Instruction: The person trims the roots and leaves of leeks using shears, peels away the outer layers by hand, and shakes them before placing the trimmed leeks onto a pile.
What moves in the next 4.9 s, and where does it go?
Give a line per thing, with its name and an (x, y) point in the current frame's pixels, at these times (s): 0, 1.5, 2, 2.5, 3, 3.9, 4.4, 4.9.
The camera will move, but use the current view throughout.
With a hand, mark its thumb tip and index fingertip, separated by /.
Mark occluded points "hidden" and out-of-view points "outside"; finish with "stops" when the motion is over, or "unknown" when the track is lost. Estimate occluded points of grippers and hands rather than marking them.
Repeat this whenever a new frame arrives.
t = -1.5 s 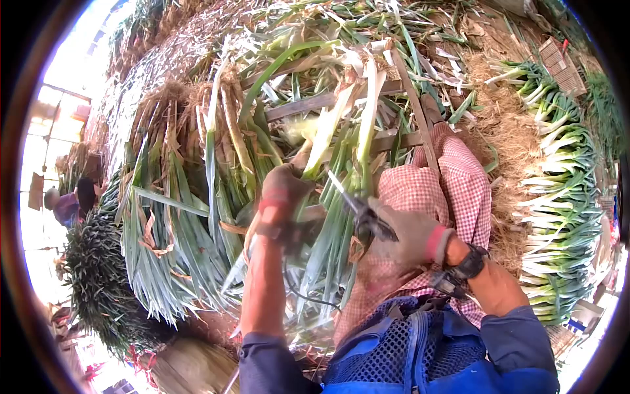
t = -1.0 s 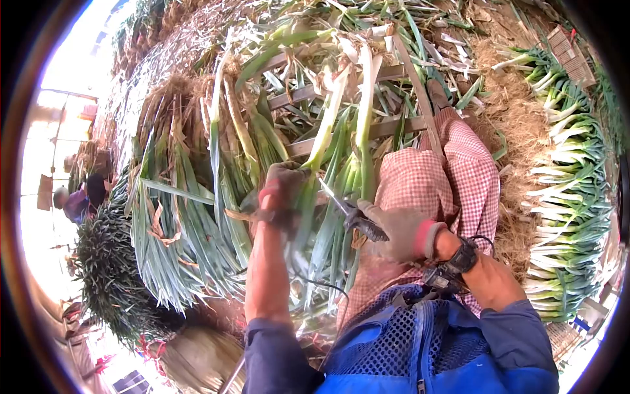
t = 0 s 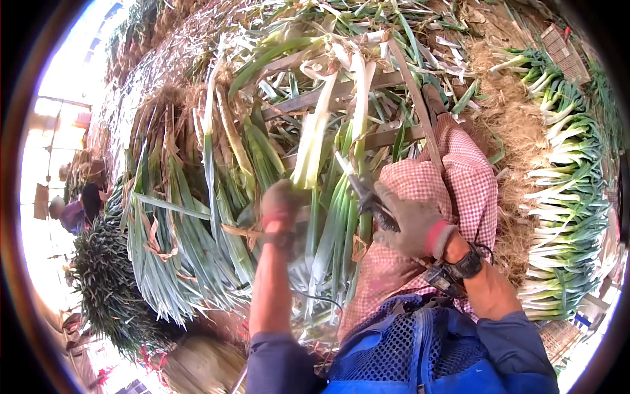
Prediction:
black hand tool with metal tip: (366, 195) (387, 194) (384, 194) (383, 195) (386, 188) (350, 196) (355, 180) (347, 192)
leek with loose white sheath: (315, 148) (324, 156) (336, 160) (341, 161) (339, 166) (345, 152) stops
peeled white leek: hidden (345, 117) (345, 117) (345, 117) (346, 120) (360, 98) stops
leek with olive-green neck: (359, 123) (359, 123) (359, 123) (359, 123) (357, 129) (372, 123) stops
peeled leek sheath with leaf: (304, 148) (303, 138) (303, 137) (303, 137) (303, 137) (303, 137) (295, 104) (269, 96)
left hand: (301, 192)/(294, 186) (327, 183)/(322, 184) (329, 160)/(331, 161) (338, 164)/(337, 161) (313, 263)/(310, 249) (316, 175)/(284, 175) (313, 125)/(313, 126) (276, 184)/(258, 168)
right hand: (379, 235)/(384, 183) (401, 239)/(403, 181) (397, 235)/(397, 178) (395, 236)/(394, 172) (399, 227)/(398, 175) (358, 231)/(359, 179) (361, 218)/(368, 167) (360, 229)/(360, 180)

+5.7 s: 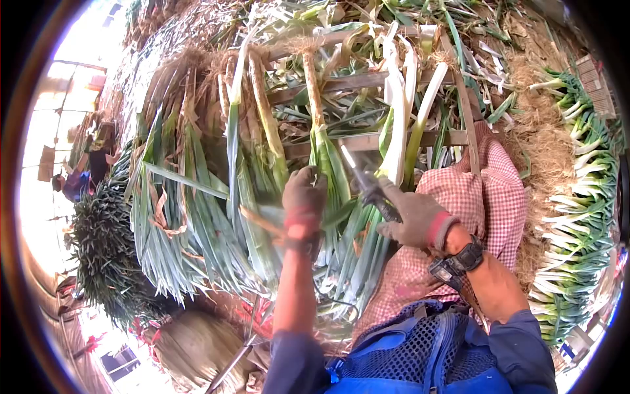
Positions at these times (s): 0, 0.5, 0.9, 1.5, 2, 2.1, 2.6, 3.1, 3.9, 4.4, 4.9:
black hand tool with metal tip: (370, 189) (346, 158) (326, 97) (362, 182) (395, 209) (399, 215) (404, 210) (346, 194) (290, 136) (321, 159) (365, 216)
straight leek with roots: (319, 128) (317, 126) (314, 119) (322, 132) (326, 124) (295, 108) (338, 136) (353, 131) stops
leek with yellowish neck: (274, 141) (274, 141) (274, 141) (274, 141) (274, 141) (274, 141) (274, 141) (274, 141) (271, 134) (279, 128) (297, 139)
left hand: (322, 172)/(318, 167) (329, 163)/(312, 154) (333, 162)/(312, 150) (335, 173)/(323, 168) (331, 172)/(319, 167) (311, 152)/(304, 148) (353, 188)/(347, 187) (297, 185)/(293, 181) (290, 168)/(275, 155) (292, 160)/(282, 159) (308, 170)/(308, 164)
right hand: (381, 228)/(386, 176) (360, 187)/(361, 145) (336, 116)/(337, 85) (382, 216)/(377, 169) (410, 251)/(409, 186) (412, 256)/(411, 193) (420, 265)/(419, 189) (362, 231)/(358, 174) (305, 157)/(299, 118) (342, 186)/(331, 143) (391, 245)/(377, 195)

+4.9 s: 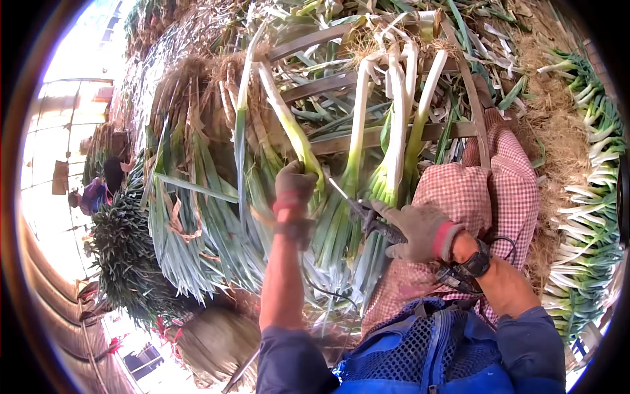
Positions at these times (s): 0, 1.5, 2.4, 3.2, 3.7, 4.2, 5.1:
black hand tool with metal tip: (368, 218) (319, 153) (311, 121) (344, 155) (363, 198) stops
leek with yellowish neck: (299, 143) (295, 133) (320, 149) (339, 170) (365, 148) (364, 194) (364, 194)
left hand: (313, 172)/(313, 165) (325, 160)/(295, 146) (345, 177)/(319, 156) (356, 208)/(338, 183) (384, 232)/(367, 205) (303, 220)/(313, 226) (227, 260)/(235, 245)
right hand: (395, 247)/(381, 196) (338, 175)/(331, 130) (327, 145)/(324, 105) (358, 179)/(352, 138) (382, 236)/(378, 179) stops

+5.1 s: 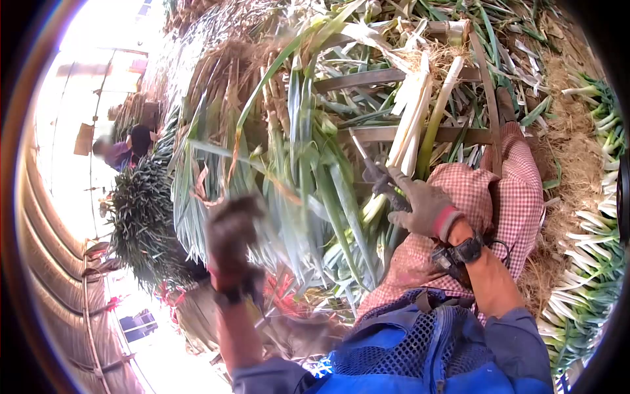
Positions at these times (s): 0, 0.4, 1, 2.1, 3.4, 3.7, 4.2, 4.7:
black hand tool with metal tip: (380, 179) (380, 193) (374, 197) (382, 187) (380, 188) (381, 187) (381, 188) (374, 197)
thin green weed: hidden hidden hidden (139, 272) (267, 228) (298, 251) (299, 299) (303, 346)
left hand: (251, 208)/(259, 199) (311, 331)/(313, 330) (304, 371)/(303, 374) (68, 333)/(60, 321) (300, 235)/(291, 230) (295, 257)/(292, 260) (289, 322)/(288, 324) (260, 348)/(255, 345)
right hand: (394, 215)/(394, 166) (395, 223)/(390, 173) (393, 228)/(385, 179) (392, 217)/(390, 165) (395, 220)/(392, 171) (396, 218)/(392, 169) (395, 218)/(391, 169) (391, 225)/(381, 175)

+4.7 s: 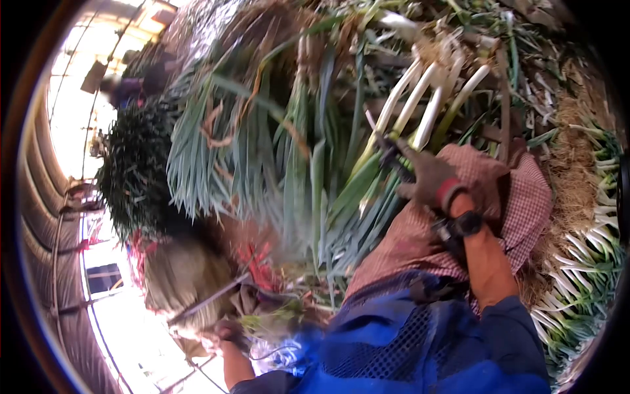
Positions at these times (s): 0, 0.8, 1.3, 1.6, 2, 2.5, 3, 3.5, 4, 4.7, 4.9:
black hand tool with metal tip: (391, 155) (398, 149) (421, 119) (412, 134) (402, 146) (373, 161) (346, 119) (337, 86) (372, 170) (355, 98) (367, 119)
slender curved leek: hidden hidden hidden (305, 85) (313, 91) (327, 110) (326, 104) (327, 101) (333, 108) (341, 113) (347, 116)
left hand: (224, 313)/(220, 309) (262, 15)/(247, 10) (317, 134)/(308, 123) (322, 111)/(300, 104) (321, 128)/(310, 119) (340, 141)/(334, 144) (340, 142)/(324, 131) (342, 140)/(329, 135) (348, 140)/(339, 141) (356, 152)/(348, 146) (364, 154)/(355, 149)
right hand: (402, 186)/(401, 137) (408, 185)/(414, 137) (415, 143)/(439, 108) (412, 165)/(430, 125) (404, 183)/(417, 142) (387, 194)/(389, 146) (360, 142)/(359, 105) (346, 103)/(349, 78) (389, 203)/(386, 155) (361, 119)/(365, 86) (378, 142)/(378, 105)

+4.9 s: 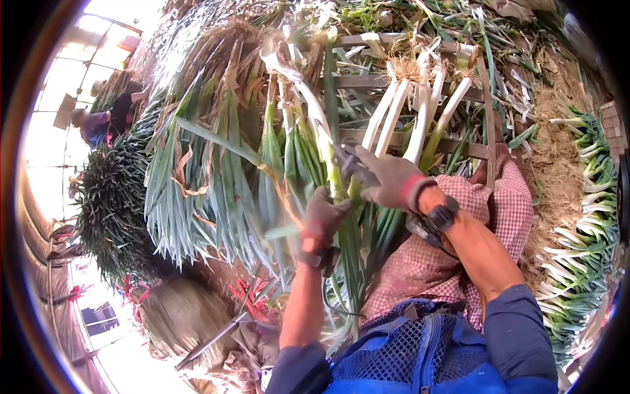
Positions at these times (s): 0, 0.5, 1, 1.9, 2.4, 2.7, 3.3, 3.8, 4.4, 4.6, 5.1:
black hand tool with metal tip: (352, 164) (423, 156) (378, 191) (353, 183) (355, 203) (345, 159) (342, 126) (372, 170) (399, 227) (412, 217) (431, 203)
slender curved leek: (332, 165) (435, 182) stops
thick leek with brown-stained skin: hidden (302, 134) (303, 121) (308, 119) (311, 136) (313, 143) (335, 179) (346, 187) (333, 173) (350, 134) (367, 154)
pale strip of leek skin: hidden hidden hidden hidden hidden hidden hidden hidden hidden (342, 46) outside
left hand: (351, 196)/(341, 191) (338, 172)/(333, 165) (320, 151)/(304, 144) (323, 140)/(308, 141) (332, 163)/(319, 161) (335, 171)/(325, 168) (345, 219)/(343, 210) (356, 225)/(351, 217) (341, 217)/(338, 203) (349, 176)/(346, 165) (285, 42)/(269, 26)
right hand: (368, 189)/(363, 146) (425, 187)/(434, 141) (389, 226)/(387, 176) (368, 213)/(367, 168) (373, 231)/(366, 185) (356, 185)/(356, 144) (357, 148)/(354, 115) (383, 193)/(382, 155) (418, 261)/(410, 202) (428, 255)/(424, 195) (434, 243)/(444, 188)

